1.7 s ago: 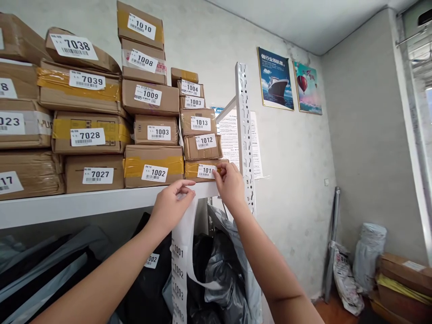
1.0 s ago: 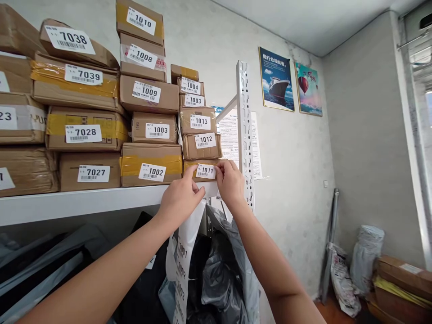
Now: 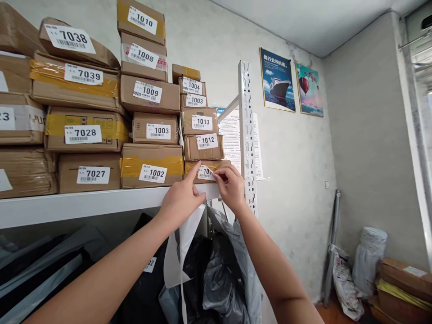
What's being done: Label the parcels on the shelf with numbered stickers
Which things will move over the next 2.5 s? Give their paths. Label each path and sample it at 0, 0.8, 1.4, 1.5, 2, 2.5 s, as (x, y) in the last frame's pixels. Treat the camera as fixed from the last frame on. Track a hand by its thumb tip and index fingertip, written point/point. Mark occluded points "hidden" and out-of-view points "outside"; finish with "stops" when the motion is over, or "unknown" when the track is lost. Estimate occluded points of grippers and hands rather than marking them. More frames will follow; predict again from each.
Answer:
long white strip of numbered stickers: (182, 245) (174, 262) (159, 307) (158, 310) outside outside
white sticker numbered 1011: (207, 173) (198, 193) (208, 206) (209, 205) stops
left hand: (203, 193)/(199, 162) (204, 201)/(199, 162) (187, 224)/(193, 206) (187, 225)/(192, 207) (182, 235)/(187, 218) (183, 240)/(188, 224)
right hand: (217, 174)/(214, 175) (210, 197)/(209, 197) (206, 203)/(216, 210) (206, 202)/(217, 208) stops

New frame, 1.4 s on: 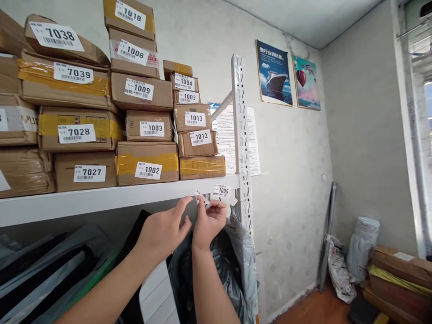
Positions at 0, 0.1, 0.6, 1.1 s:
long white strip of numbered stickers: (157, 293) (157, 294) (147, 310) (148, 313)
left hand: (183, 217)/(189, 201) (183, 218)/(187, 202) (178, 228)/(182, 212) (179, 233)/(184, 217)

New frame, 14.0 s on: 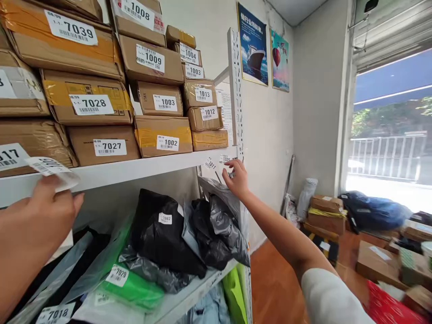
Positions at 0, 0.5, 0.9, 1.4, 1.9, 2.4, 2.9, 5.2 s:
long white strip of numbered stickers: hidden hidden hidden (191, 201) (200, 161) (198, 160) (176, 201) hidden
white sticker numbered 1012: (209, 112) (209, 112) (209, 112) (211, 114) (212, 114) (218, 121) (208, 181) (195, 170)
white sticker numbered 1005: (225, 159) (225, 159) (225, 159) (225, 159) (225, 159) (225, 159) (225, 159) (78, 193)
right hand: (226, 170)/(225, 166) (229, 123)/(229, 116) (214, 110)/(216, 107) (219, 111)/(217, 115) (217, 114)/(219, 116) (224, 121)/(224, 123) (211, 179)/(216, 181) (76, 186)/(95, 199)

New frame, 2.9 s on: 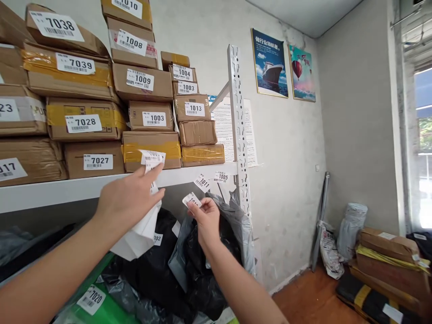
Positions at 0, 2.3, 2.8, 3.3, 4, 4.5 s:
long white strip of numbered stickers: (143, 225) hidden hidden (93, 239) (137, 176) (169, 157)
white sticker numbered 1012: (192, 202) (184, 187) stops
white sticker numbered 1005: (221, 177) (50, 206) (48, 200) stops
right hand: (191, 200)/(202, 202) (57, 197)/(72, 212) outside/(60, 235) (204, 103)/(207, 106) (199, 108)/(199, 101) (185, 115)/(189, 103)

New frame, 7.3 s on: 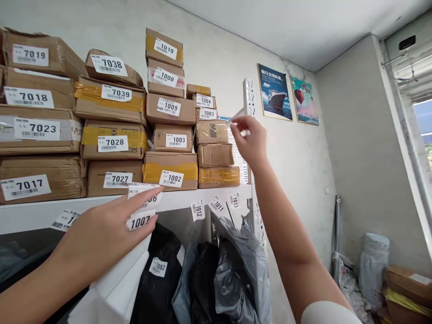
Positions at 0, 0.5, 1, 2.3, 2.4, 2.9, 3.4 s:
long white strip of numbered stickers: (130, 261) (137, 228) (139, 224) (183, 160) stops
left hand: (152, 213)/(161, 186) (163, 179)/(168, 158) (165, 176)/(168, 156) (203, 114)/(201, 102) (203, 113)/(199, 102) (201, 110)/(195, 109) (203, 110)/(192, 112)
right hand: (235, 126)/(235, 126) (208, 112)/(217, 109) (211, 114)/(214, 111) (213, 114)/(211, 112) (213, 113)/(211, 113) (209, 114)/(212, 114) (212, 114)/(216, 114)

